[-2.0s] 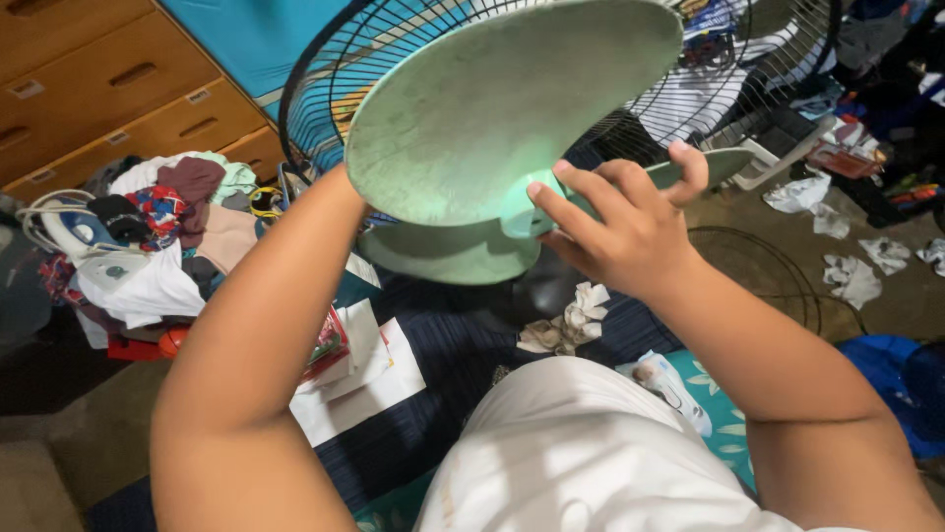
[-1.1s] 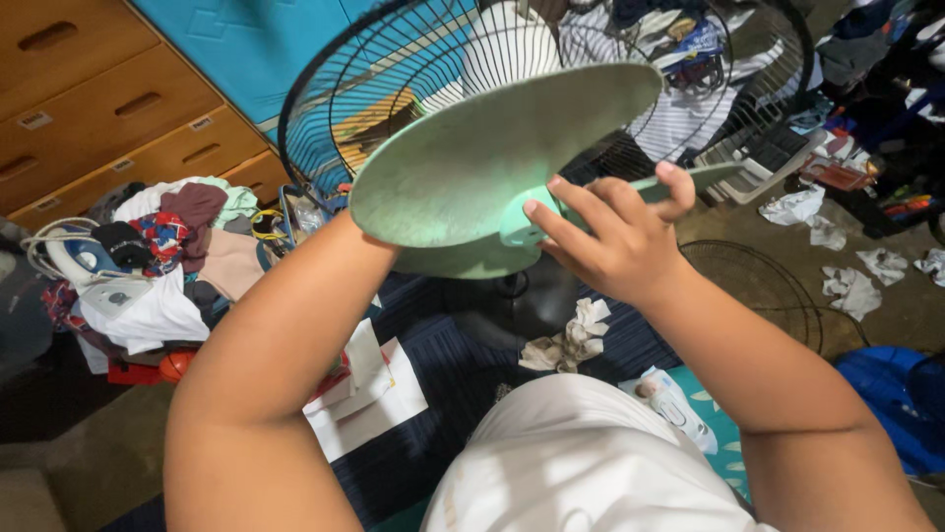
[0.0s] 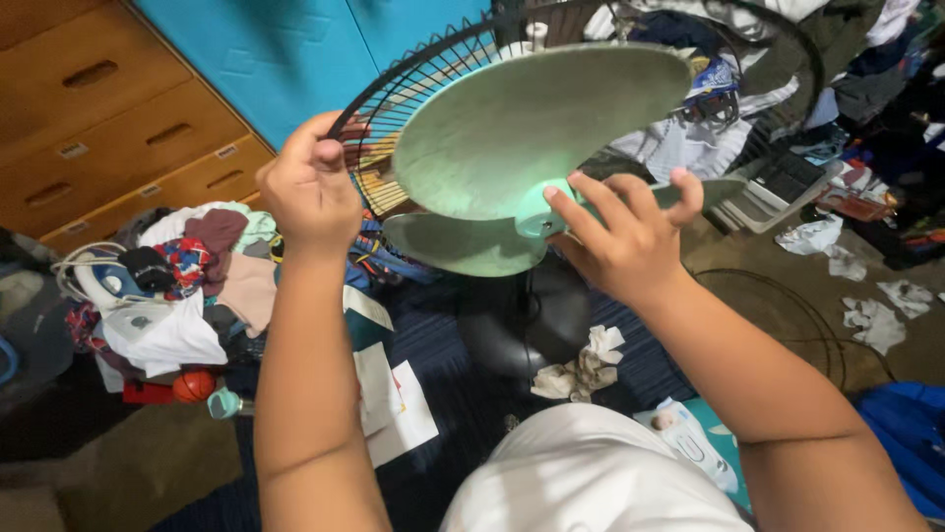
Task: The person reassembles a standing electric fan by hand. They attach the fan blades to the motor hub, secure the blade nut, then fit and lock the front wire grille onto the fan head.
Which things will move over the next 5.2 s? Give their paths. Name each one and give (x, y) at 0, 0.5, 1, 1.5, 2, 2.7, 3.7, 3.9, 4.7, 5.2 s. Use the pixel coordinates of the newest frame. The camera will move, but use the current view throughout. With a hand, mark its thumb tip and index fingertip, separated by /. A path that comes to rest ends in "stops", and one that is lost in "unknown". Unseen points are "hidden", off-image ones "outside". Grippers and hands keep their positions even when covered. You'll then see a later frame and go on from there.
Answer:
green three-blade fan propeller: (539, 192) (547, 195) (606, 197) (712, 145) (748, 205) (712, 224) (587, 208) (588, 211) (587, 218) (574, 200)
standing fan with white motor and black rear grille: (554, 148) (568, 147) (564, 153) (626, 157) (670, 201) (602, 211) (538, 166) (537, 151) (534, 176) (536, 220)
left hand: (340, 129)/(339, 100) (341, 148)/(341, 124) (494, 326)/(475, 231) (567, 381)/(506, 286) (595, 418)/(596, 404) (564, 416)/(551, 399) (427, 337)/(437, 247) (414, 326)/(412, 231) (381, 297)/(338, 241) (321, 353)/(328, 294)
right hand: (553, 228)/(552, 187) (550, 229)/(569, 188) (619, 228)/(626, 180) (653, 206)/(671, 170) (676, 243)/(711, 215) (667, 251)/(707, 220) (580, 247)/(630, 208) (575, 254)/(630, 215) (585, 271)/(625, 219) (636, 350)/(640, 316)

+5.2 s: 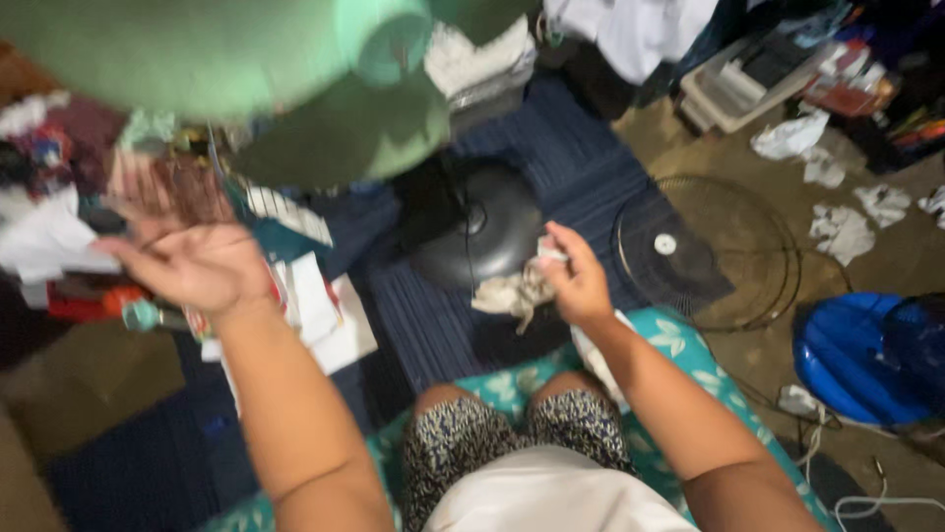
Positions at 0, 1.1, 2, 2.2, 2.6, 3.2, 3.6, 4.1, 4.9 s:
green three-blade fan propeller: (362, 52) (362, 52) (362, 52) (362, 52) (362, 52) (392, 42) (398, 38) (393, 34) (386, 34)
white plastic blade nut: (664, 244) (664, 244) (661, 252) (627, 203) (503, 112) (419, 86) (417, 85) (416, 76) (394, 84)
left hand: (117, 249)/(130, 184) (546, 273)/(575, 281) (506, 253)/(509, 244) (457, 242)/(448, 226) (415, 161)/(351, 120) (406, 121)/(370, 66) (398, 114)/(364, 58) stops
right hand: (540, 262)/(548, 226) (589, 269)/(595, 245) (645, 255)/(667, 241) (616, 214)/(642, 191) (496, 139)/(524, 86) (410, 112)/(439, 76) (419, 108)/(430, 80) (392, 100)/(440, 65) (401, 121)/(407, 82)

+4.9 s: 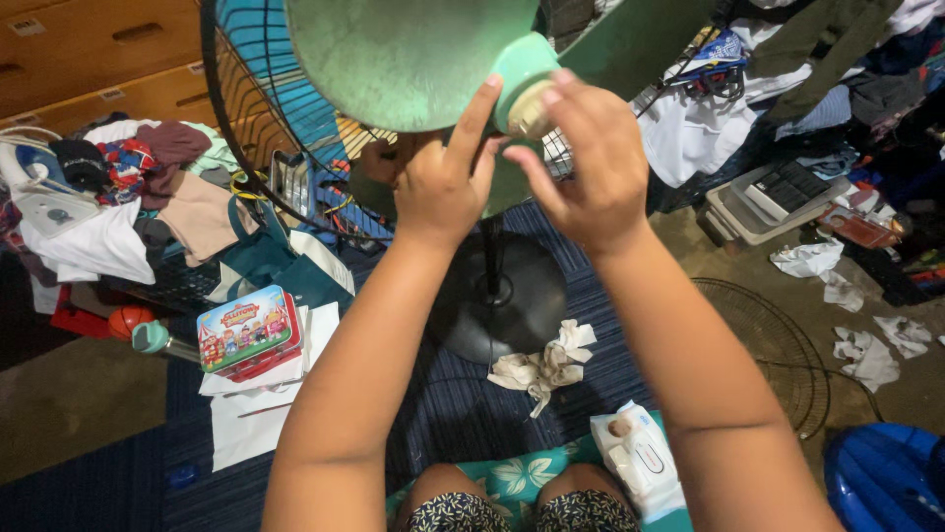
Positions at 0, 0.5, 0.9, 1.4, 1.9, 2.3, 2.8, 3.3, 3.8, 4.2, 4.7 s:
green three-blade fan propeller: (517, 71) (520, 66) (524, 74) (525, 71) (530, 76) (529, 72) (531, 73) (534, 71) (530, 67) (527, 59) (534, 55)
left hand: (498, 141)/(494, 83) (493, 143)/(492, 82) (496, 143)/(495, 84) (496, 144)/(495, 84) (497, 143)/(500, 86) (498, 141)/(500, 84) (499, 143)/(504, 85) (499, 142)/(504, 86) (496, 133)/(499, 74) (489, 127)/(497, 71) (492, 124)/(506, 62)
right hand: (520, 146)/(550, 106) (528, 147)/(515, 120) (527, 142)/(548, 110) (526, 147)/(535, 122) (522, 160)/(510, 144) (535, 165)/(521, 135) (509, 183)/(534, 129) (520, 137)/(573, 101) (532, 167)/(529, 128) (500, 124)/(533, 101) (544, 133)/(536, 126)

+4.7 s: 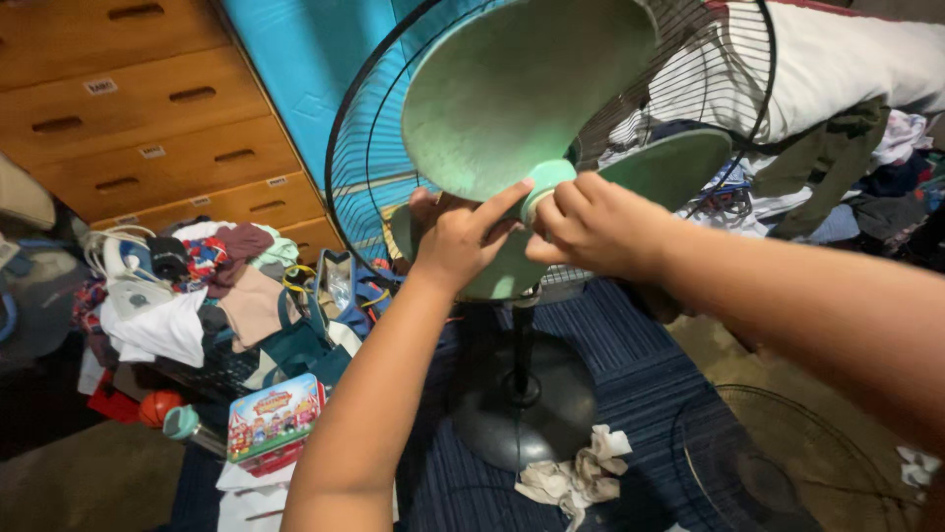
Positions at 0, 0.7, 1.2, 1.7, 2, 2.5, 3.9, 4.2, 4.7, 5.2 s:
white plastic blade nut: (543, 205) (549, 203) (547, 199) (558, 192) stops
front wire grille with black center cap: (780, 476) (780, 476) (780, 476) (780, 476) (780, 476) (780, 476) (677, 377) (662, 346) (654, 322) (708, 344)
left hand: (514, 226)/(525, 182) (516, 224)/(522, 185) (517, 223)/(526, 183) (517, 232)/(525, 194) (490, 237)/(497, 201) (415, 262)/(401, 248) (603, 378)/(578, 363) (533, 368)/(514, 357) (497, 357)/(482, 353) (528, 325)/(567, 358)
right hand: (555, 232)/(549, 227) (527, 215)/(558, 199) (555, 215)/(551, 205) (571, 299)/(583, 257) (633, 449)/(650, 411) (800, 521)/outside (873, 437)/(874, 425) (852, 415)/(834, 400) (843, 396)/(791, 377) (838, 425)/(827, 442)

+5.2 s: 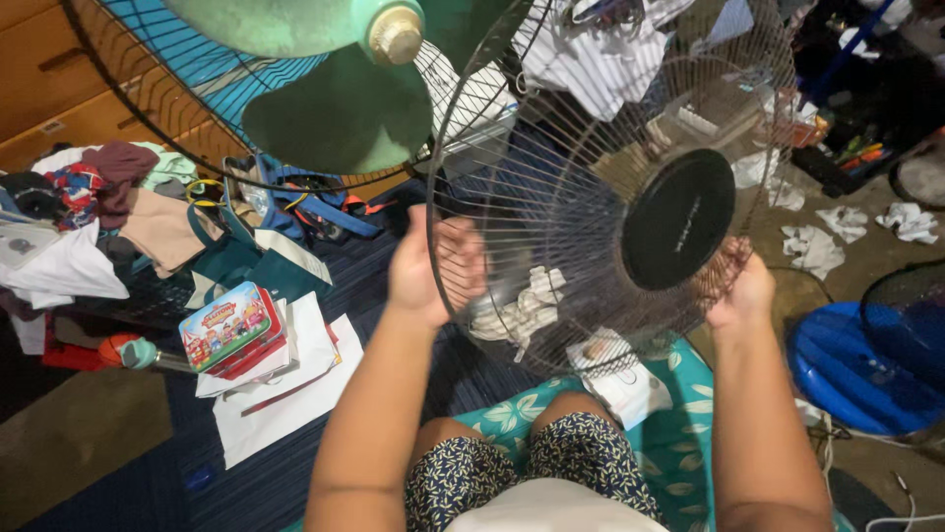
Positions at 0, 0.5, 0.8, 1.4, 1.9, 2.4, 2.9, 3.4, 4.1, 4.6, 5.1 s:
front wire grille with black center cap: (628, 185) (612, 227) (600, 257) (591, 262) (583, 273) (577, 262) (634, 223) (605, 193) (594, 185) (604, 174) (606, 169)
left hand: (412, 206)/(460, 231) (573, 224)/(617, 220) (581, 234)/(605, 236) (601, 247)/(615, 239) (591, 258)/(593, 247) (563, 238)/(573, 241) (471, 233)/(521, 231) (492, 232)/(516, 255) (486, 232)/(510, 254) (481, 228)/(508, 250) (492, 220)/(517, 241)
right hand: (745, 236)/(735, 253) (724, 293)/(723, 303) (711, 300)/(704, 311) (688, 304)/(690, 316) (685, 309)/(681, 320) (665, 324)/(671, 334) (710, 319)/(700, 329) (606, 251)/(656, 201) (603, 236)/(636, 193) (579, 265)/(624, 205) (539, 311)/(537, 244)

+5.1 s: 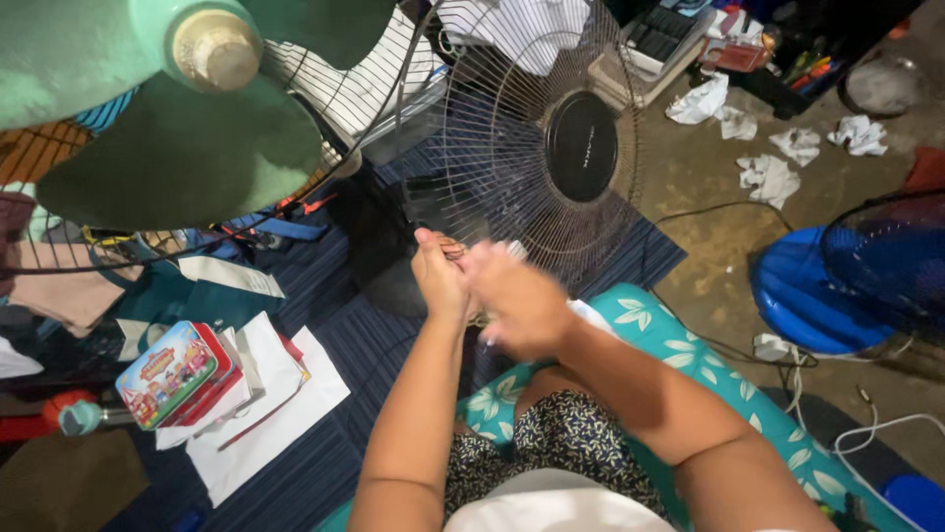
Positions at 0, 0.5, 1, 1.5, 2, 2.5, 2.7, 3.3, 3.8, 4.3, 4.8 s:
front wire grille with black center cap: (539, 140) (566, 152) (579, 153) (551, 141) (586, 137) (596, 126) (642, 128) (623, 125) (616, 152) (611, 158) (642, 134)
left hand: (418, 229)/(452, 246) (432, 228)/(461, 249) (456, 228)/(487, 233) (432, 224)/(461, 243) (444, 220)/(478, 240) (444, 220)/(473, 241) (463, 215)/(492, 238) (490, 217)/(483, 209) (513, 221)/(526, 215) (552, 231)/(557, 228) (453, 185)/(472, 207)
right hand: (481, 330)/(466, 259) (512, 238)/(563, 164) (479, 332)/(472, 243) (590, 288)/(575, 275) (493, 339)/(493, 244) (671, 290)/(647, 305) (728, 275)/(683, 271) (807, 232)/(757, 246) (746, 241)/(723, 268) (701, 262)/(698, 284) (742, 258)/(715, 285)

